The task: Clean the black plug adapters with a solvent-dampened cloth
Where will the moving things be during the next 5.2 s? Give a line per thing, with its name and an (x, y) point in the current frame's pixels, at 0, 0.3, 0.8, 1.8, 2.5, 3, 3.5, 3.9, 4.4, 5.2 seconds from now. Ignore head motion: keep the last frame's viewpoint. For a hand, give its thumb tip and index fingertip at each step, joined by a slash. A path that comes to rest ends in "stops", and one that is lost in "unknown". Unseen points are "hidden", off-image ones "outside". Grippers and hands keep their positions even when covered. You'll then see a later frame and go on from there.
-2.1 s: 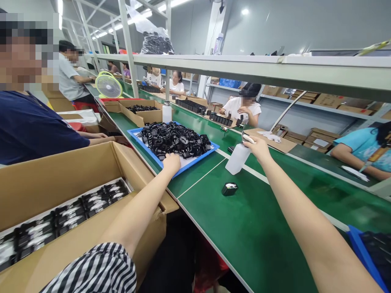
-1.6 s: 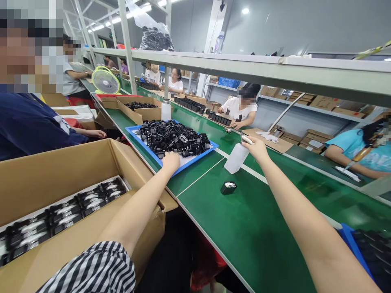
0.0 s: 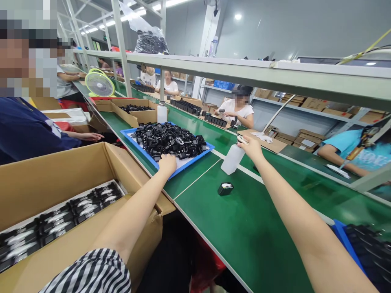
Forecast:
white cleaning cloth: (242, 138) (241, 140) (250, 148) (248, 186) (248, 186) (235, 189) (233, 202) (230, 195) (256, 212) (256, 204)
black adapter body: hidden hidden hidden (296, 183) (230, 200) (232, 202) (222, 202) (225, 203) (231, 204) (231, 204)
left hand: (172, 161)/(173, 160) (172, 161)/(173, 159) (173, 161)/(173, 159) (184, 156)/(184, 152) (234, 214)/(224, 197) (229, 209)/(225, 199) (229, 209)/(226, 199) (229, 211)/(227, 199) (212, 195)/(214, 184) (163, 153)/(166, 156)
right hand: (237, 144)/(240, 136) (237, 144)/(240, 136) (249, 145)/(244, 145) (287, 176)/(290, 175) (251, 178)/(254, 176) (239, 190)/(232, 184) (251, 209)/(240, 202) (234, 197)/(227, 192) (248, 193)/(249, 202) (244, 180)/(237, 178)

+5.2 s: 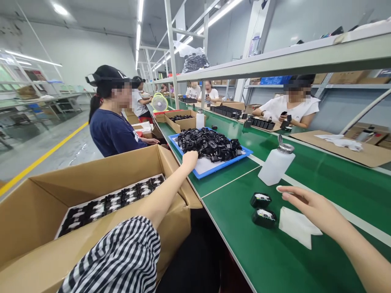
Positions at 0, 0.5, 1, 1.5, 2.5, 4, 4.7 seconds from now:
black pronged adapter cap: hidden (270, 178) (262, 193) (266, 193) (259, 192) stops
left hand: (195, 154)/(198, 156) (256, 179)/(262, 176) (260, 202)/(259, 191) (262, 204)/(258, 192) (210, 159)/(214, 157) (262, 218)/(262, 207) (259, 218)/(255, 211)
right hand: (282, 191)/(275, 189) (268, 182)/(267, 179) (264, 198)/(258, 189) (264, 199)/(259, 195) (283, 184)/(277, 177) (269, 219)/(266, 212) (270, 220)/(268, 217)

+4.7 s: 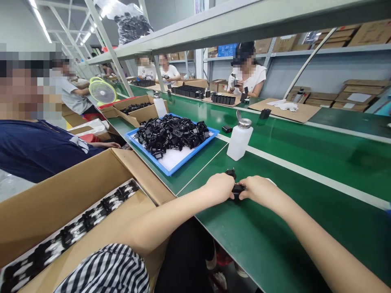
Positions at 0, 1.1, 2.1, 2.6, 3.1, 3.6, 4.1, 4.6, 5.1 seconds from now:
white cleaning cloth: (271, 181) (271, 181) (271, 181) (271, 181) (271, 181) (271, 181) (245, 177) (218, 174) (214, 178)
black adapter body: (230, 175) outside hidden hidden hidden hidden hidden hidden hidden
black adapter body: (227, 129) (227, 129) (227, 129) (227, 129) (221, 160) (217, 185) (216, 184) (214, 181) (211, 182)
left hand: (232, 198)/(228, 191) (227, 190)/(222, 179) (218, 198)/(214, 195) (215, 195)/(213, 195) (213, 194)/(214, 197) (202, 172)/(199, 164) (221, 187)/(216, 182) (221, 188)/(215, 184) (221, 188)/(219, 180)
right hand: (241, 195)/(240, 192) outside unknown

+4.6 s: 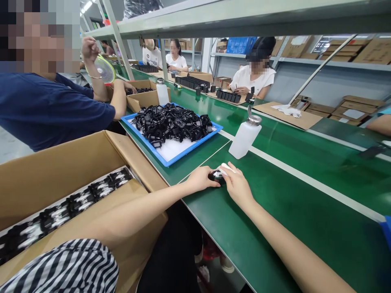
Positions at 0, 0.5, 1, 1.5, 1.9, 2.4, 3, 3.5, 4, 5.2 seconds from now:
white cleaning cloth: (225, 168) (220, 172) (219, 172) (249, 177) (258, 183) stops
black pronged adapter cap: hidden hidden hidden hidden hidden (158, 141) (207, 146) (231, 167) (221, 173) (225, 172)
left hand: (221, 184)/(215, 180) (222, 184)/(219, 176) (218, 183)/(215, 179) (214, 181)/(213, 171) (167, 145)/(168, 143) (161, 147)/(161, 140) (204, 145)/(203, 142) (217, 174)/(215, 164) (222, 182)/(221, 169) (218, 181)/(216, 174)
right hand: (223, 173)/(216, 168) (225, 179)/(215, 176) (219, 176)/(211, 172) (250, 164)/(247, 165) (256, 163)/(252, 161) (261, 163)/(257, 163) (242, 166)/(241, 152) (234, 167)/(230, 164) (226, 173)/(222, 169) (225, 178)/(224, 175)

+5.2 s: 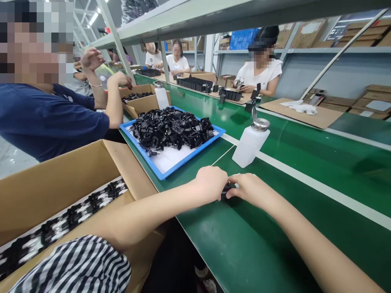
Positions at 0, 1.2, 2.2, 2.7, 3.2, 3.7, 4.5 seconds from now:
white cleaning cloth: (266, 232) (266, 232) (266, 232) (266, 232) (257, 197) (263, 193) (261, 189)
black adapter body: (226, 192) (223, 185) hidden hidden hidden hidden hidden
left hand: (219, 198)/(217, 190) (226, 197)/(226, 187) outside/(276, 269) (240, 227)/(235, 218) (231, 209)/(229, 206) (260, 223)/(258, 193) (256, 207)/(250, 185)
right hand: (228, 193)/(226, 190) (229, 199)/(235, 196) unknown

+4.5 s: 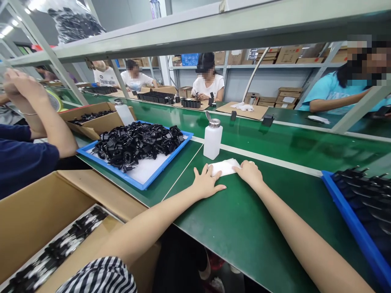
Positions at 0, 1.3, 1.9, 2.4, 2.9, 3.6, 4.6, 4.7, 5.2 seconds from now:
white cleaning cloth: (224, 168) (210, 172) (222, 161) (233, 152) (209, 116) (212, 119) (225, 120) stops
left hand: (227, 185)/(221, 171) (220, 209)/(217, 198) unknown
right hand: (234, 166)/(240, 166) (212, 182)/(210, 166) unknown

